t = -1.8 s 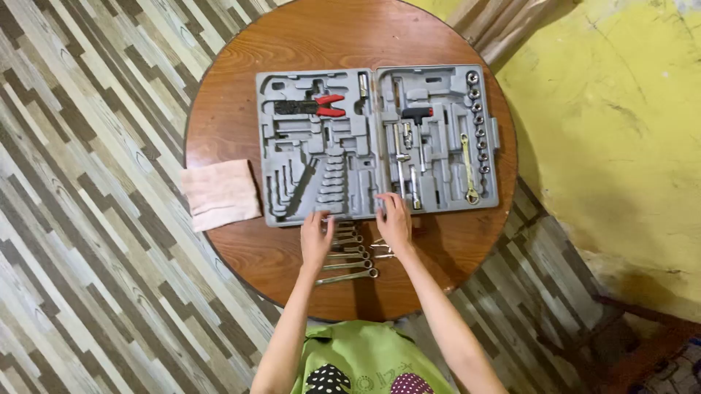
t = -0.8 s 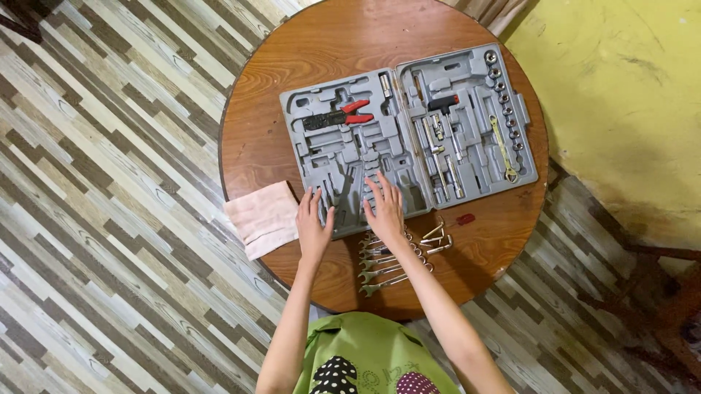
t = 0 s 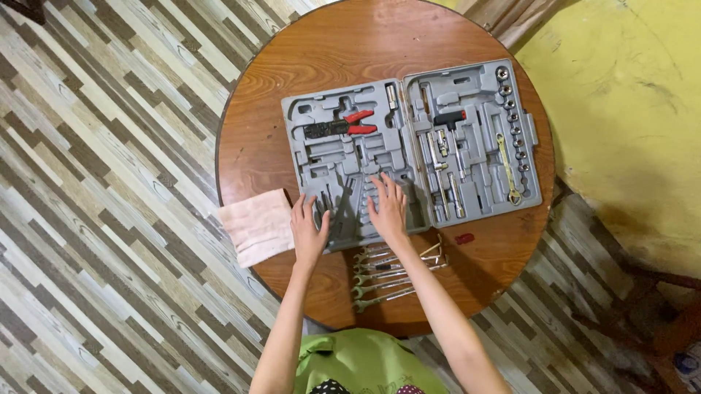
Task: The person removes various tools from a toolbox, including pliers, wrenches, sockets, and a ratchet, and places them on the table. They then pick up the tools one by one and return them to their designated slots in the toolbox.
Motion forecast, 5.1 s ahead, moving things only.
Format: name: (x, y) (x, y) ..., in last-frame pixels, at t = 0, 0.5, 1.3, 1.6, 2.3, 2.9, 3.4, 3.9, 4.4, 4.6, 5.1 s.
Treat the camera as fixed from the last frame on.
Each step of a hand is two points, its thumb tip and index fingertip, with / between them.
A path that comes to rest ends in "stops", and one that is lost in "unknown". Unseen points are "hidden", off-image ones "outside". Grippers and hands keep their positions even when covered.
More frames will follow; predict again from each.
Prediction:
red-handled wire stripper pliers: (341, 127) (341, 127) (334, 129) (334, 131) (341, 135) (344, 165) (351, 192) (376, 221) (417, 249) (429, 256) (411, 269)
left hand: (328, 212)/(315, 197) (320, 155)/(308, 136) (335, 142)/(317, 117) (335, 144)/(317, 122) (329, 147)/(324, 128) (323, 176)/(317, 162) (329, 203)/(322, 186) (349, 235)/(347, 217) (391, 263)/(388, 249) (405, 271)/(401, 254) (385, 283)/(381, 266)
right hand: (368, 200)/(371, 180) (365, 157)/(363, 129) (341, 124)/(348, 120) (340, 125)/(350, 121) (346, 122)/(358, 132) (368, 145)/(371, 153) (382, 181)/(377, 177) (408, 209)/(403, 204) (445, 233)/(440, 228) (457, 237)/(452, 231) (439, 254)/(432, 243)

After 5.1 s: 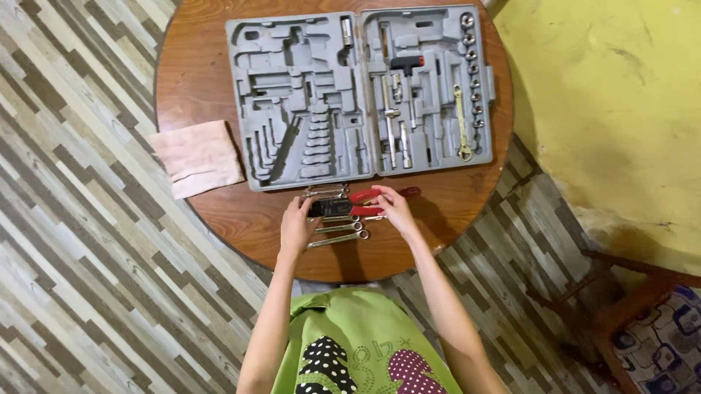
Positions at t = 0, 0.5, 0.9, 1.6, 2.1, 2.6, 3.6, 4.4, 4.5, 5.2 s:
red-handled wire stripper pliers: (346, 207) (280, 210) (259, 210) (257, 206) stops
long sliding T-handle bar: (389, 120) (389, 120) (389, 120) (389, 120) (389, 120) (389, 120) (389, 120) (391, 124) (392, 124) (401, 128)
left hand: (319, 219)/(315, 201) (254, 223)/(245, 208) (233, 220)/(224, 201) (235, 217)/(225, 201) (262, 195)/(252, 181) (311, 169)/(306, 157) (391, 157)/(385, 154) (400, 157)/(392, 158) (399, 157)/(392, 158) (386, 157)/(382, 157)
right hand: (379, 196)/(374, 186) (310, 204)/(310, 191) (296, 205)/(290, 197) (290, 203)/(290, 192) (319, 187)/(314, 182) (391, 166)/(392, 161) (407, 116)/(391, 103) (394, 115)/(376, 111) (395, 115)/(377, 111) (417, 113)/(410, 112)

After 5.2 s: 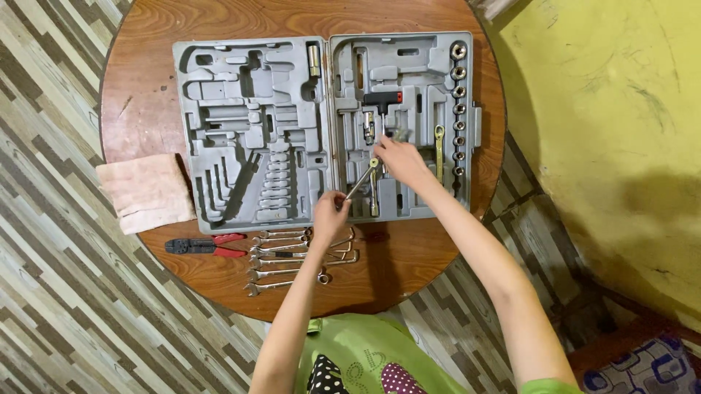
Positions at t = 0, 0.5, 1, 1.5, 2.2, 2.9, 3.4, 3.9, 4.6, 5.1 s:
long sliding T-handle bar: (367, 173) (383, 221) (385, 234) (382, 228) stops
left hand: (350, 202)/(346, 200) (345, 234)/(344, 228) (351, 243)/(346, 238) (349, 238)/(344, 231) (349, 236)/(342, 232) (354, 238)/(350, 236) (361, 192)/(360, 183) (368, 195)/(363, 192) (376, 206)/(367, 198) (376, 201)/(370, 196)
right hand: (386, 158)/(377, 156) (400, 223)/(396, 217) (404, 238)/(403, 232) (400, 232)/(401, 228) (398, 232)/(399, 227) (397, 230)/(398, 224) (379, 219)/(382, 205) (380, 220)/(381, 202) (396, 183)/(377, 182) (397, 187)/(372, 177)

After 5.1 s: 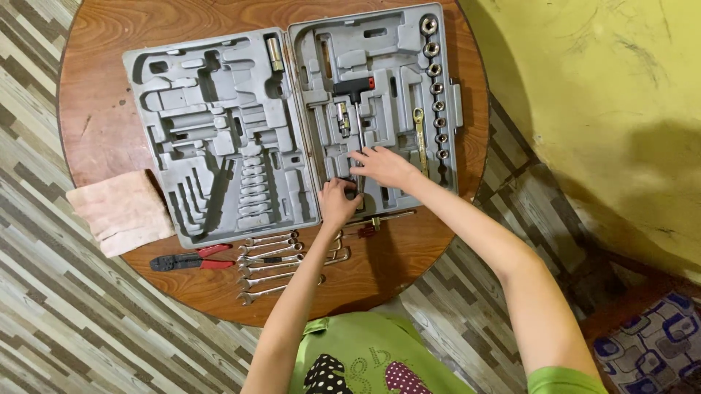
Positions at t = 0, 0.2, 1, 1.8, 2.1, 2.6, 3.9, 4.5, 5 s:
chrome socket extension bar: (360, 184) (360, 185) (375, 231) (373, 241) stops
left hand: (359, 195)/(353, 190) (361, 194)/(354, 190) (366, 243)/(370, 230) (363, 253)/(360, 245) (363, 253)/(359, 243) (366, 257)/(357, 247) (354, 265)/(348, 258) (409, 247)/(403, 241) (399, 237)/(394, 233)
right hand: (380, 178)/(352, 170) (380, 176)/(359, 170) (395, 234)/(389, 227) (387, 245)/(386, 239) (388, 245)/(387, 239) (402, 240)/(398, 233) (435, 238)/(439, 225) (471, 211)/(471, 196) (470, 209)/(470, 192)

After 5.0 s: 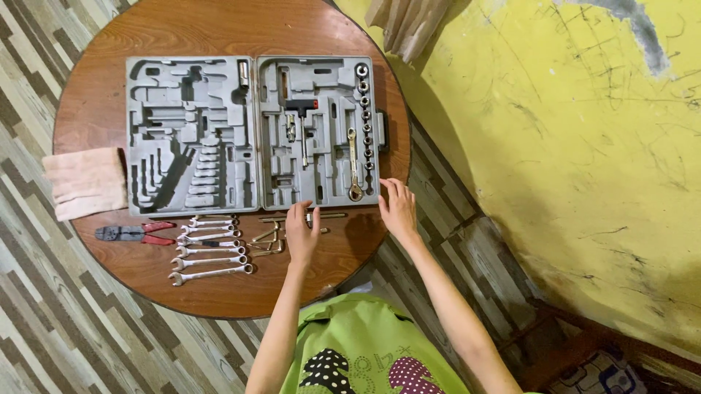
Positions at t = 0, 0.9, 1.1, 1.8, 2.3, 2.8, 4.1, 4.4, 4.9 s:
left hand: (315, 208)/(311, 204) (284, 164)/(278, 158) (284, 149)/(277, 143) (292, 143)/(281, 127) (292, 139)/(282, 128) (294, 141)/(283, 131) (298, 144)/(290, 146) (296, 144)/(288, 145) (295, 137)/(289, 141)
right hand: (380, 198)/(380, 182) (333, 151)/(331, 135) (317, 136)/(312, 122) (300, 120)/(291, 110) (295, 115)/(289, 109) (297, 115)/(291, 110) stops

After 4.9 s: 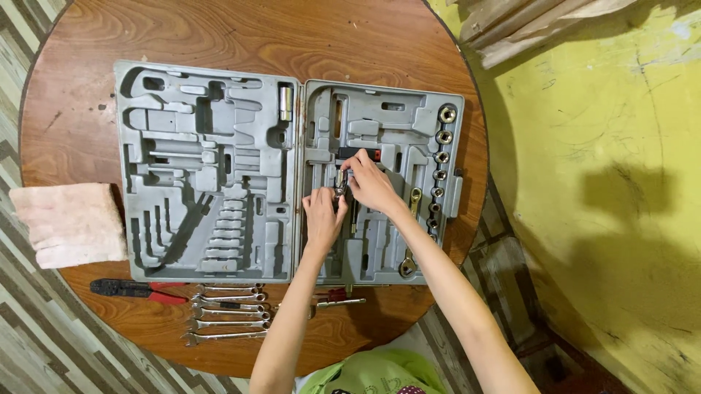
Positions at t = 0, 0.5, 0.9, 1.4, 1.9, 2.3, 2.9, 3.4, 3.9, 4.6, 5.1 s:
short chrome universal joint socket: (341, 183) (341, 188) (355, 221) (368, 269) (372, 304) (384, 325) (368, 344) (318, 336) (285, 310) (286, 294) (286, 297)
left hand: (343, 198)/(335, 203) (337, 203)/(334, 204) (346, 232)/(344, 230) (350, 272)/(349, 270) (360, 304)/(360, 297) (369, 326)/(370, 321) (356, 348)/(354, 339) (307, 348)/(305, 340) (271, 317)/(269, 311) (276, 295)/(275, 290) (272, 303)/(269, 292)
right hand: (352, 181)/(345, 172) (350, 185)/(351, 179) (365, 210)/(370, 209) (383, 263)/(384, 265) (389, 304)/(384, 289) (401, 327)/(396, 310) (385, 347)/(380, 325) (331, 337)/(331, 316) (298, 311)/(300, 294) (296, 301)/(297, 288) (302, 303)/(301, 289)

